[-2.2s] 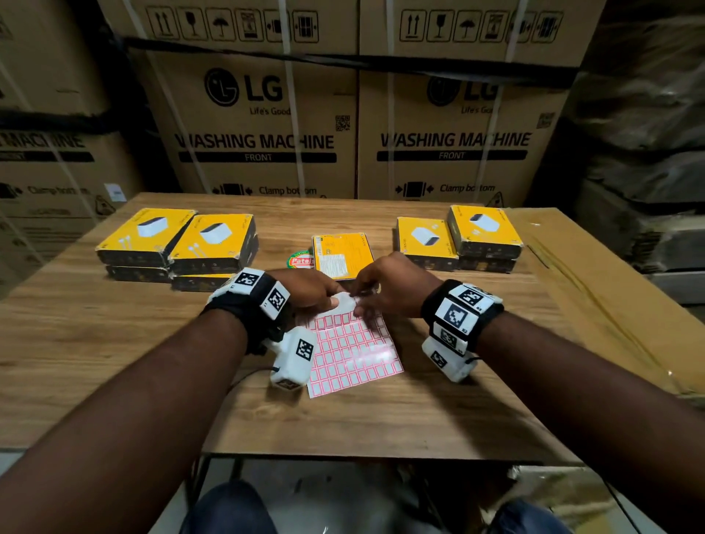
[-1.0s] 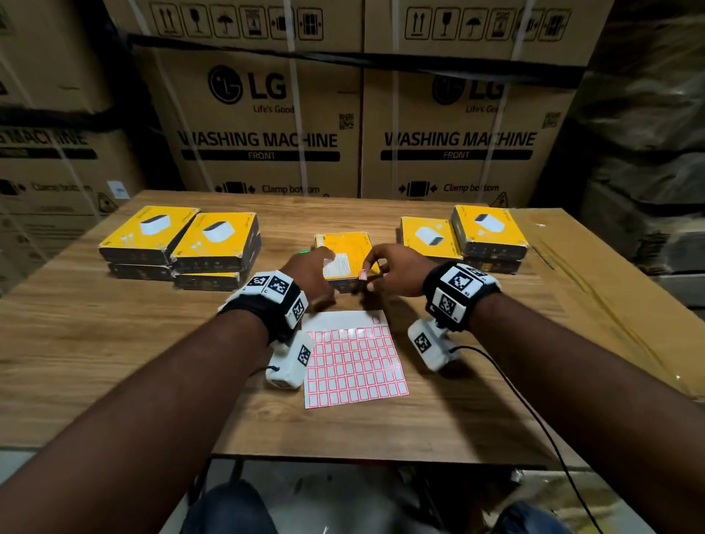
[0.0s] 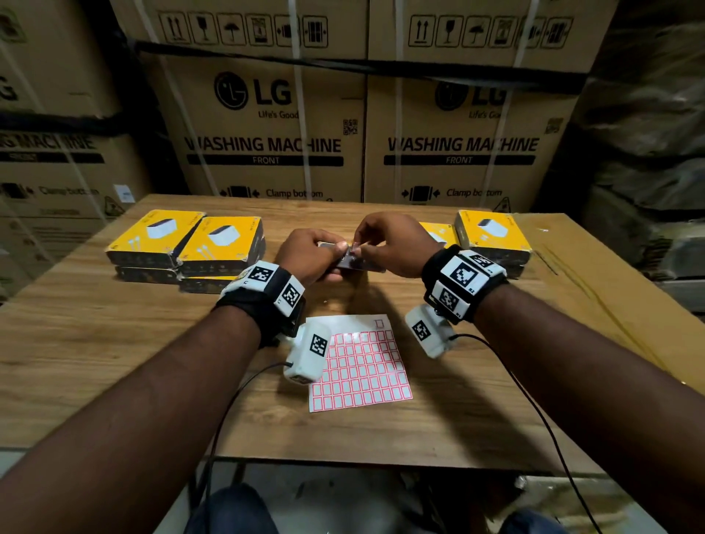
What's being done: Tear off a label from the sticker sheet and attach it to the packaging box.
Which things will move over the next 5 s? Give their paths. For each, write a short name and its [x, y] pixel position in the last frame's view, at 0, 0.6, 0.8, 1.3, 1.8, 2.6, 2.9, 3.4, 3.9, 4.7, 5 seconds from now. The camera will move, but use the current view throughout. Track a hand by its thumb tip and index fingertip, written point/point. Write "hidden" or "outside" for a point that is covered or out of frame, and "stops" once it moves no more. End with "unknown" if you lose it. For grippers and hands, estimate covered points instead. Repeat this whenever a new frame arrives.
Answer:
yellow packaging box: [350, 255] [351, 259] [351, 260] [351, 261] [353, 261] [354, 260] [353, 260] [358, 261] [354, 247] [353, 240] [357, 239]
left hand: [345, 244]/[348, 244] [346, 245]/[349, 247] [346, 246]/[347, 248] [345, 247]/[348, 249] [348, 245]/[350, 248] [350, 246]/[353, 249] [349, 246]/[351, 250] [348, 246]/[349, 251] [349, 238]/[352, 241] [359, 251]/[350, 250] [337, 249]/[342, 247]
right hand: [356, 249]/[357, 247] [354, 250]/[357, 251] [355, 250]/[357, 250] [350, 258]/[358, 255] [356, 253]/[364, 254] [357, 252]/[362, 251] [358, 253]/[361, 253] [359, 256]/[371, 253] [363, 254]/[361, 250] [355, 235]/[368, 240] [355, 261]/[381, 239]

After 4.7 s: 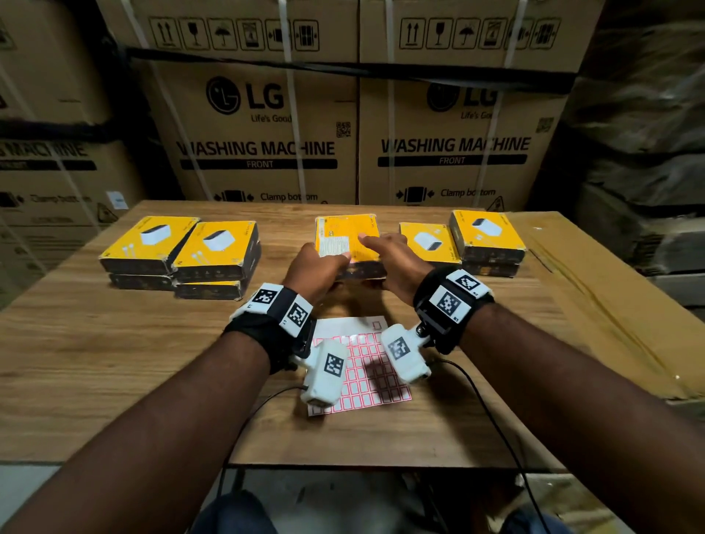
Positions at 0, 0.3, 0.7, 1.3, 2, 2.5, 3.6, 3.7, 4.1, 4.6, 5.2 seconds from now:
red-and-white sticker sheet: [356, 364] [356, 364] [356, 364] [356, 364] [356, 364] [356, 364] [356, 364] [356, 364] [360, 371] [362, 378] [355, 377]
yellow packaging box: [348, 242] [352, 241] [350, 241] [347, 249] [351, 266] [343, 273] stops
left hand: [354, 253]/[346, 252] [332, 252]/[338, 249] [347, 259]/[335, 253] [348, 254]/[327, 244] [335, 250]/[309, 242] [310, 245]/[305, 255] [323, 293]/[312, 275] [333, 282]/[329, 270] [360, 325]/[359, 316] [361, 322]/[366, 319] [352, 325]/[360, 318]
right hand: [350, 237]/[363, 242] [351, 263]/[376, 241] [351, 250]/[364, 243] [352, 277]/[360, 241] [375, 252]/[370, 237] [361, 258]/[365, 244] [362, 288]/[352, 283] [359, 292]/[352, 285] [381, 327]/[372, 315] [374, 325]/[373, 309] [367, 312]/[362, 312]

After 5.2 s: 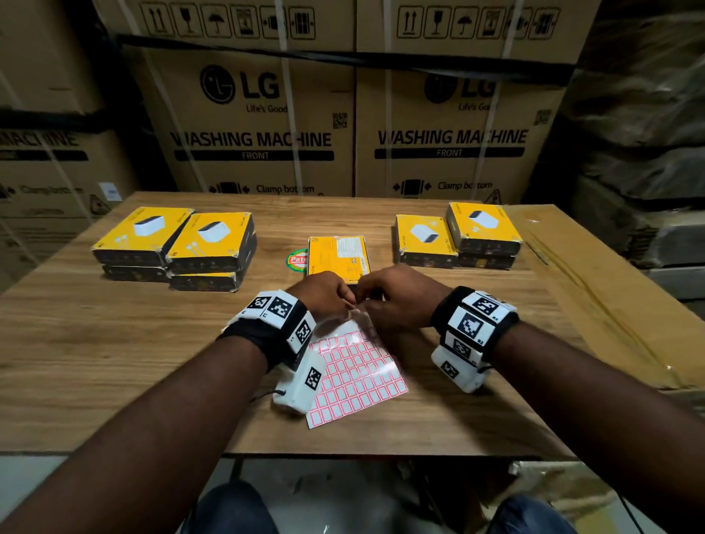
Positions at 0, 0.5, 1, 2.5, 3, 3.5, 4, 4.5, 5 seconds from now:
small red-bordered label: [356, 309] [356, 292] [355, 282] hidden hidden hidden [341, 284] [334, 259] [335, 248]
left hand: [348, 316]/[356, 309] [350, 274]/[350, 283] [353, 279]/[350, 289] [316, 293]/[327, 266] [316, 293]/[326, 269] [317, 294]/[323, 270] [326, 295]/[319, 256] [317, 244]/[309, 228] [325, 237]/[328, 245]
right hand: [363, 303]/[358, 304] [366, 295]/[358, 286] [359, 277]/[361, 276] [348, 277]/[340, 279] [345, 281]/[340, 280] [344, 279]/[337, 275] [352, 286]/[357, 262] [346, 264]/[356, 252] [345, 256]/[345, 245]

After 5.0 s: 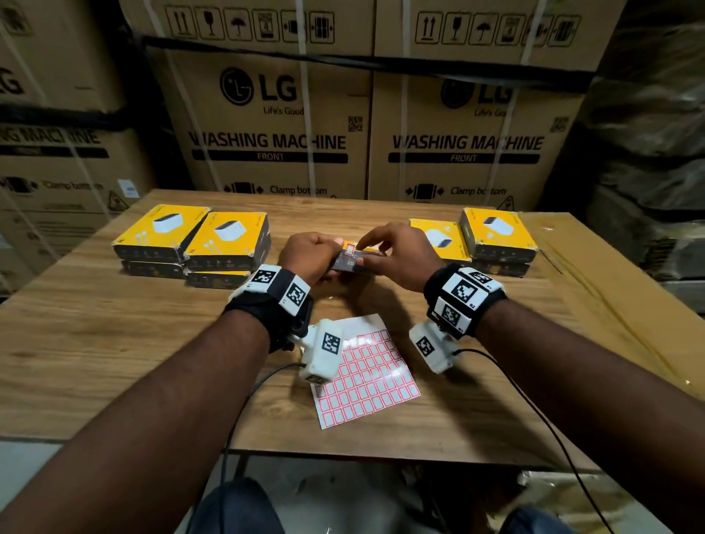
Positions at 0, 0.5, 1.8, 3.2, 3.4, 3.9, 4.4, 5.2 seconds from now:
small red-bordered label: [350, 250] [349, 256] [352, 257] [357, 269] [358, 270] hidden hidden [353, 277]
left hand: [340, 239]/[343, 247] [348, 244]/[350, 243] [344, 259]/[345, 242] [349, 268]/[348, 255] [353, 253]/[348, 262] [347, 272]/[346, 277] [355, 261]/[338, 253] [347, 276]/[342, 271]
right hand: [359, 258]/[359, 248] [355, 254]/[358, 254] [353, 257]/[362, 255] [360, 271]/[359, 273] [366, 268]/[363, 272] [345, 268]/[364, 271] [361, 286]/[371, 264] [344, 270]/[373, 258]

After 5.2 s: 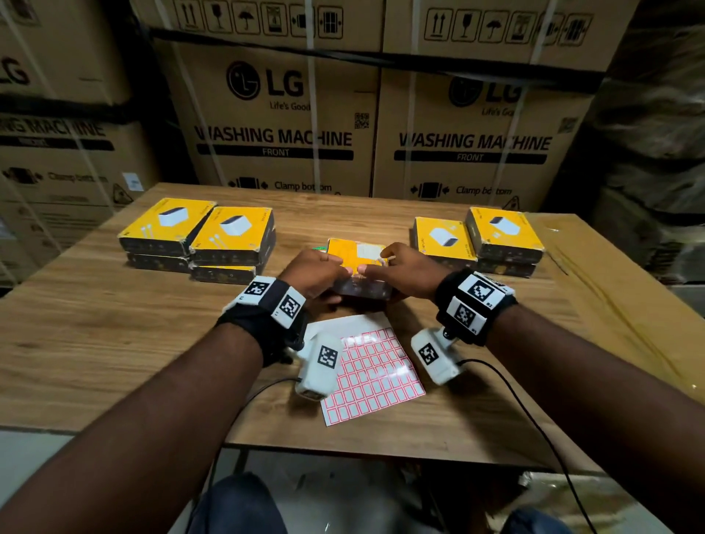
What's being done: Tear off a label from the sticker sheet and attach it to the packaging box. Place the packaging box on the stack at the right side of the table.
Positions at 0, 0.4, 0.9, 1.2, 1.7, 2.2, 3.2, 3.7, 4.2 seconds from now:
yellow packaging box: [359, 265] [365, 240] [366, 237] [366, 238] [383, 234] [390, 237] [442, 221] [446, 225] [448, 224]
small red-bordered label: [359, 274] [364, 269] [364, 271] [367, 262] [378, 218] hidden hidden hidden hidden
left hand: [353, 273]/[348, 268] [350, 268]/[327, 233] [352, 267]/[335, 239] [351, 244]/[340, 237] [353, 215]/[357, 226] [369, 240]/[359, 230] [428, 230]/[425, 235] [431, 240]/[430, 233] [430, 234]/[429, 225]
right hand: [351, 267]/[379, 256] [367, 265]/[397, 232] [361, 264]/[394, 230] [389, 246]/[400, 230] [396, 245]/[401, 222] [414, 198]/[411, 210] [467, 249]/[462, 235] [465, 257]/[464, 227] [466, 253]/[463, 223]

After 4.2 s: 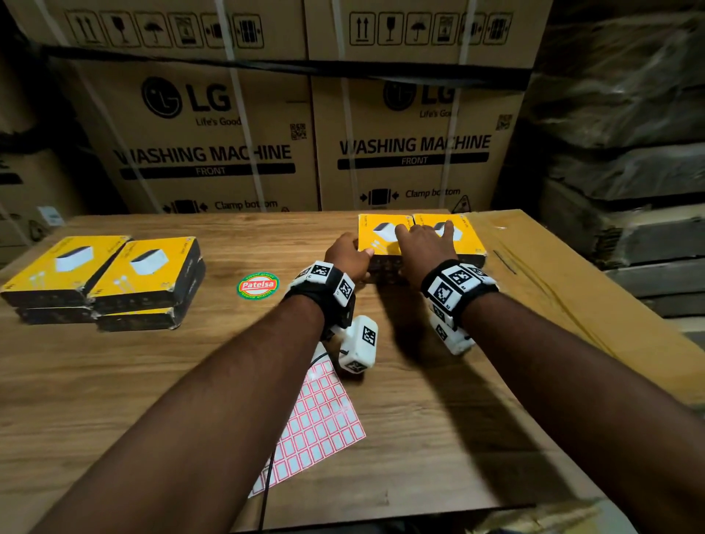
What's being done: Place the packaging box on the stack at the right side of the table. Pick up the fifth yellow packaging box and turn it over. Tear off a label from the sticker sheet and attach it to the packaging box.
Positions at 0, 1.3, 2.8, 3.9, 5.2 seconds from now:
red-and-white sticker sheet: [302, 421] [302, 421] [302, 421] [284, 426] [314, 377]
yellow packaging box: [146, 272] [143, 272] [280, 273] [269, 298] [269, 298]
left hand: [370, 248]/[369, 239] [126, 313]/[95, 283] [267, 284]/[253, 271] [259, 372]/[241, 375] [262, 333]/[269, 351]
right hand: [408, 265]/[402, 233] [166, 317]/[172, 276] [279, 298]/[303, 237] [279, 374]/[282, 357] [279, 340]/[274, 334]

